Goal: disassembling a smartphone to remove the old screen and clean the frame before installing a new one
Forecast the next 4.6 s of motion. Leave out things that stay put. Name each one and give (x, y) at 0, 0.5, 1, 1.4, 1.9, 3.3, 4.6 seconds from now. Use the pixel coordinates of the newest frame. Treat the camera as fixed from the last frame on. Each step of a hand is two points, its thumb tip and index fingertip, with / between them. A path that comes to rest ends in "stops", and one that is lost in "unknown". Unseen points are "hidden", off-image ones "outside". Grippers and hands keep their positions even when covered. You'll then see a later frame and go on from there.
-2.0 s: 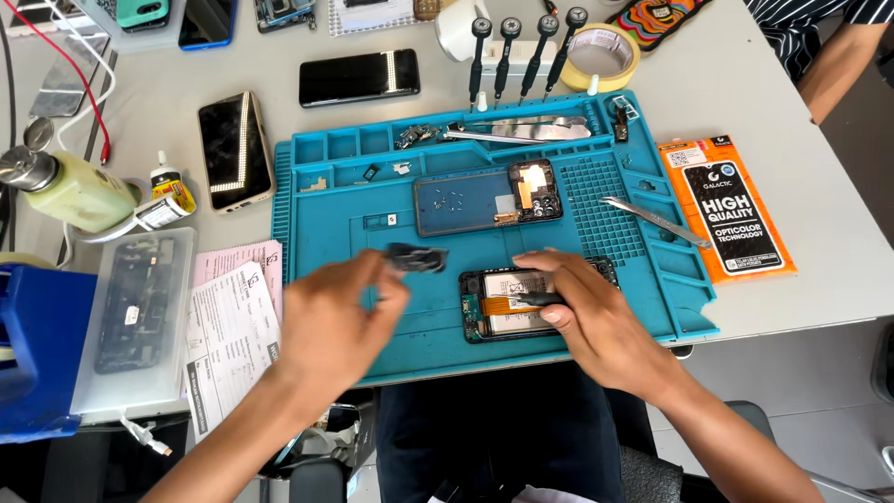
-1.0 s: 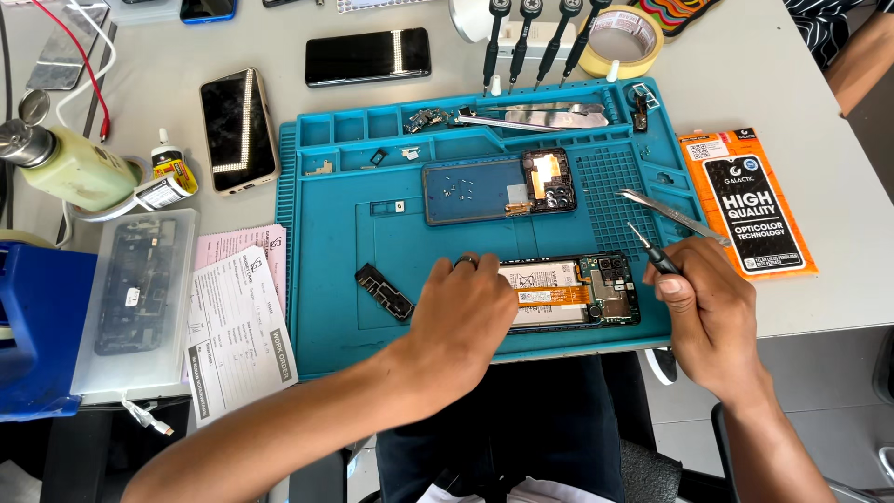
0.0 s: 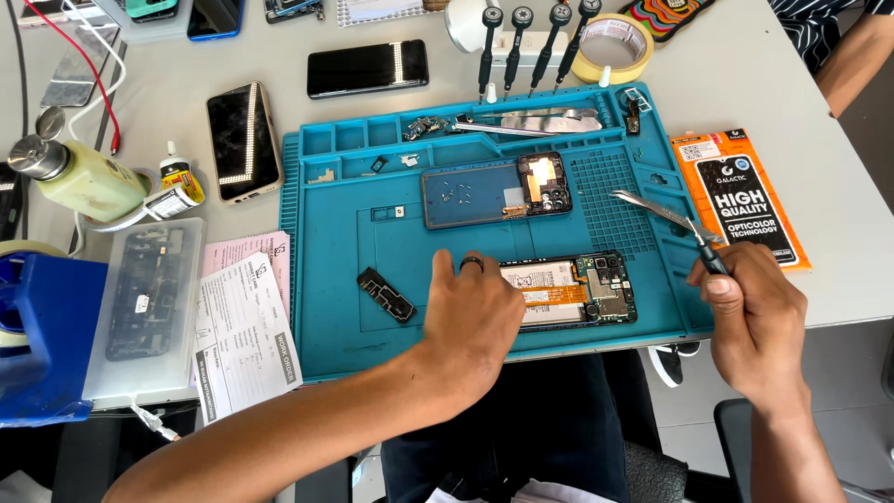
black precision screwdriver: (714, 263) (728, 262) (693, 267) (709, 270) (720, 268) (682, 284) (682, 284)
phone frame with battery and board: (553, 292) (553, 292) (561, 290) (561, 287) (560, 282) (550, 292) (586, 276)
left hand: (491, 327)/(491, 302) (482, 288)/(470, 292) (548, 344)/(557, 245) (544, 333)/(553, 244) (544, 335)/(539, 254) (490, 323)/(484, 253) (492, 348)/(447, 215)
right hand: (719, 276)/(700, 296) (734, 276)/(722, 293) (688, 278)/(692, 258) (678, 277)/(684, 260) (670, 286)/(672, 264) (641, 295)/(663, 284) (709, 272)/(749, 267)

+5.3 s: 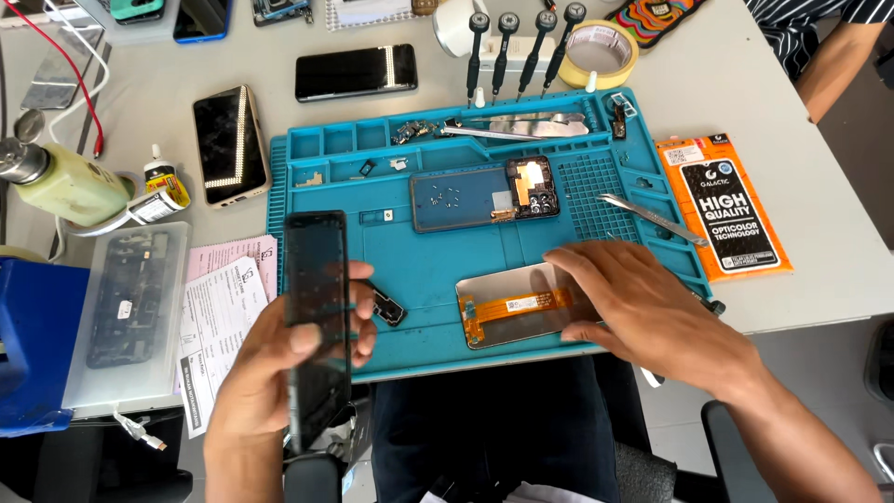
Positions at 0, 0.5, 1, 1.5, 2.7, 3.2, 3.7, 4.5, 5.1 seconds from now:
phone frame with battery and board: (317, 328) (350, 356) (356, 361) (363, 380) (499, 312) (504, 313) stops
old screen panel with orange flex cable: (528, 303) (539, 304) (722, 115) (720, 93) (702, 104) stops
black precision screwdriver: (532, 57) (532, 57) (532, 57) (532, 57) (532, 57) (532, 57) (535, 51) (633, 214) (633, 255)
left hand: (328, 341)/(374, 274) (330, 346)/(407, 295) (335, 357)/(414, 306) (334, 387)/(417, 315) (485, 359)/(432, 265) (479, 360)/(430, 271) (480, 362)/(430, 273) (482, 359)/(431, 267) (482, 356)/(482, 307)
right hand: (563, 338)/(548, 261) (566, 334)/(567, 285) (736, 143)/(767, 97) (740, 99)/(746, 72) (537, 347)/(505, 268) (537, 98)/(543, 84) (517, 80)/(529, 86) (644, 269)/(580, 171) (616, 276)/(575, 257)

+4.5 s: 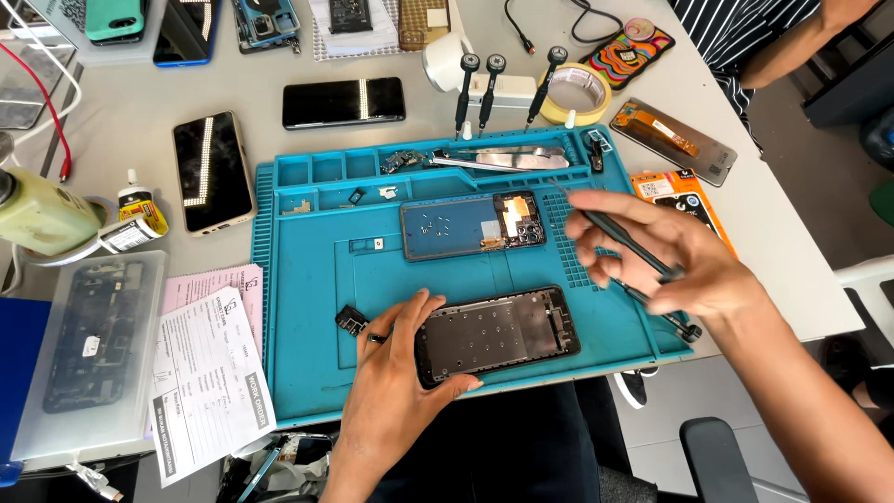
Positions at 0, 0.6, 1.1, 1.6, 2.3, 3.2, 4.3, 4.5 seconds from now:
black precision screwdriver: (629, 245) (621, 281) (607, 278) (600, 276) (582, 275) (582, 279) (583, 266) (592, 265)
left hand: (477, 385)/(425, 293) (479, 382)/(478, 333) (477, 380)/(478, 335) stops
right hand: (639, 296)/(573, 202) (603, 300)/(565, 283) (593, 288)/(551, 282) (581, 288)/(545, 283) (570, 290)/(530, 289) (567, 294)/(528, 289) (573, 283)/(534, 285) (576, 284)/(538, 282)

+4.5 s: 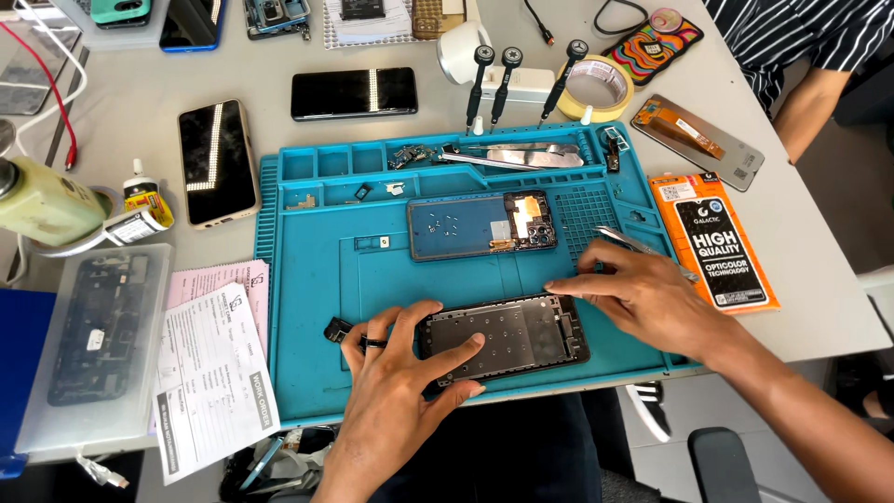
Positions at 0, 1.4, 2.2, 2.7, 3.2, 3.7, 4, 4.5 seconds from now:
black precision screwdriver: (602, 271) (560, 281) (551, 284) (529, 290) (529, 290) (536, 290) (537, 289) (513, 292)
right hand: (584, 288)/(545, 286) (539, 288)/(503, 293) (530, 292)/(495, 296) (516, 294)/(482, 298) (505, 301)/(481, 300) (515, 300)/(485, 301) (521, 296)/(489, 299) (498, 298)/(468, 301)

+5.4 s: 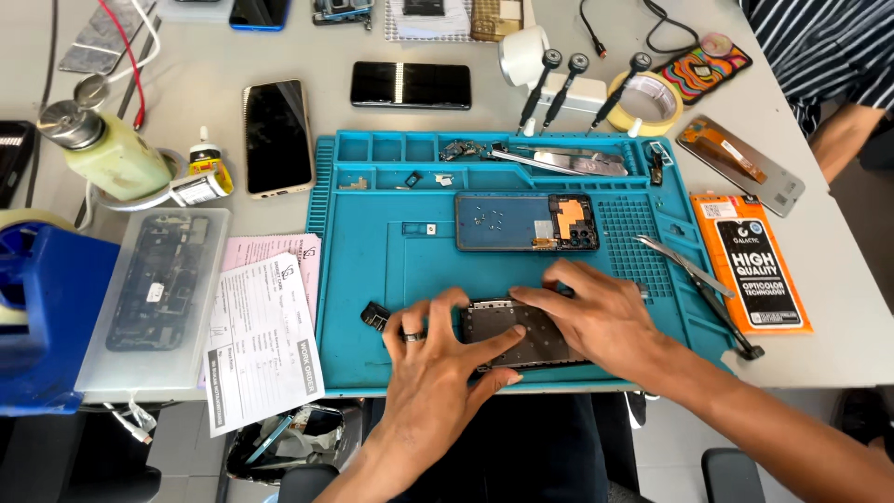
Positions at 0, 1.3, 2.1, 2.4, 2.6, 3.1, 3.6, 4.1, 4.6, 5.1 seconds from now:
black precision screwdriver: (564, 289) (537, 292) (534, 283) (536, 288) (517, 289) (520, 294) (579, 290) (568, 285) (544, 288) (521, 289)
right hand: (543, 296)/(516, 295) (521, 296)/(494, 294) (518, 296)/(490, 293) (518, 302)/(491, 294) (508, 301)/(479, 294) (512, 305)/(483, 298) (561, 296)/(531, 293) (556, 293)/(526, 291) (533, 295)/(502, 292) (528, 296)/(485, 292)

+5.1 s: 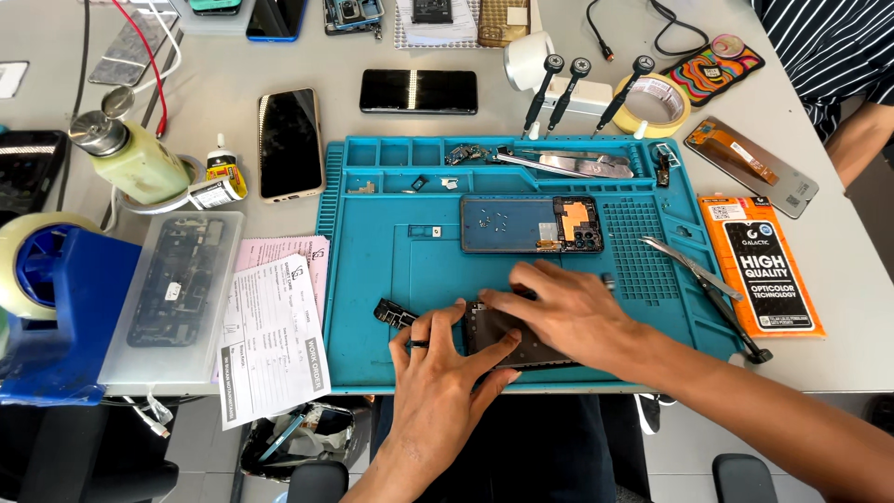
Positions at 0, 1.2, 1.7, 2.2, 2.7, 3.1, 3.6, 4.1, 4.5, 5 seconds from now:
phone frame with battery and board: (536, 335) (545, 331) (548, 325) stops
black precision screwdriver: (528, 291) (598, 282) (740, 343) (708, 404) (685, 407) (656, 415) (660, 416) (653, 395) (648, 377) (660, 396)
left hand: (514, 371)/(515, 334) (513, 373)/(515, 332) (514, 370)/(517, 329) (523, 375)/(505, 310) (547, 377)/(526, 286) (559, 368)/(541, 288) stops
right hand: (535, 297)/(492, 293) (609, 305)/(564, 259) (718, 360)/(692, 321) (647, 363)/(667, 368) (639, 358)/(653, 374) (623, 367)/(634, 374) (623, 361)/(634, 375) (619, 344)/(628, 359) (620, 333)/(630, 344) (627, 345)/(638, 350)

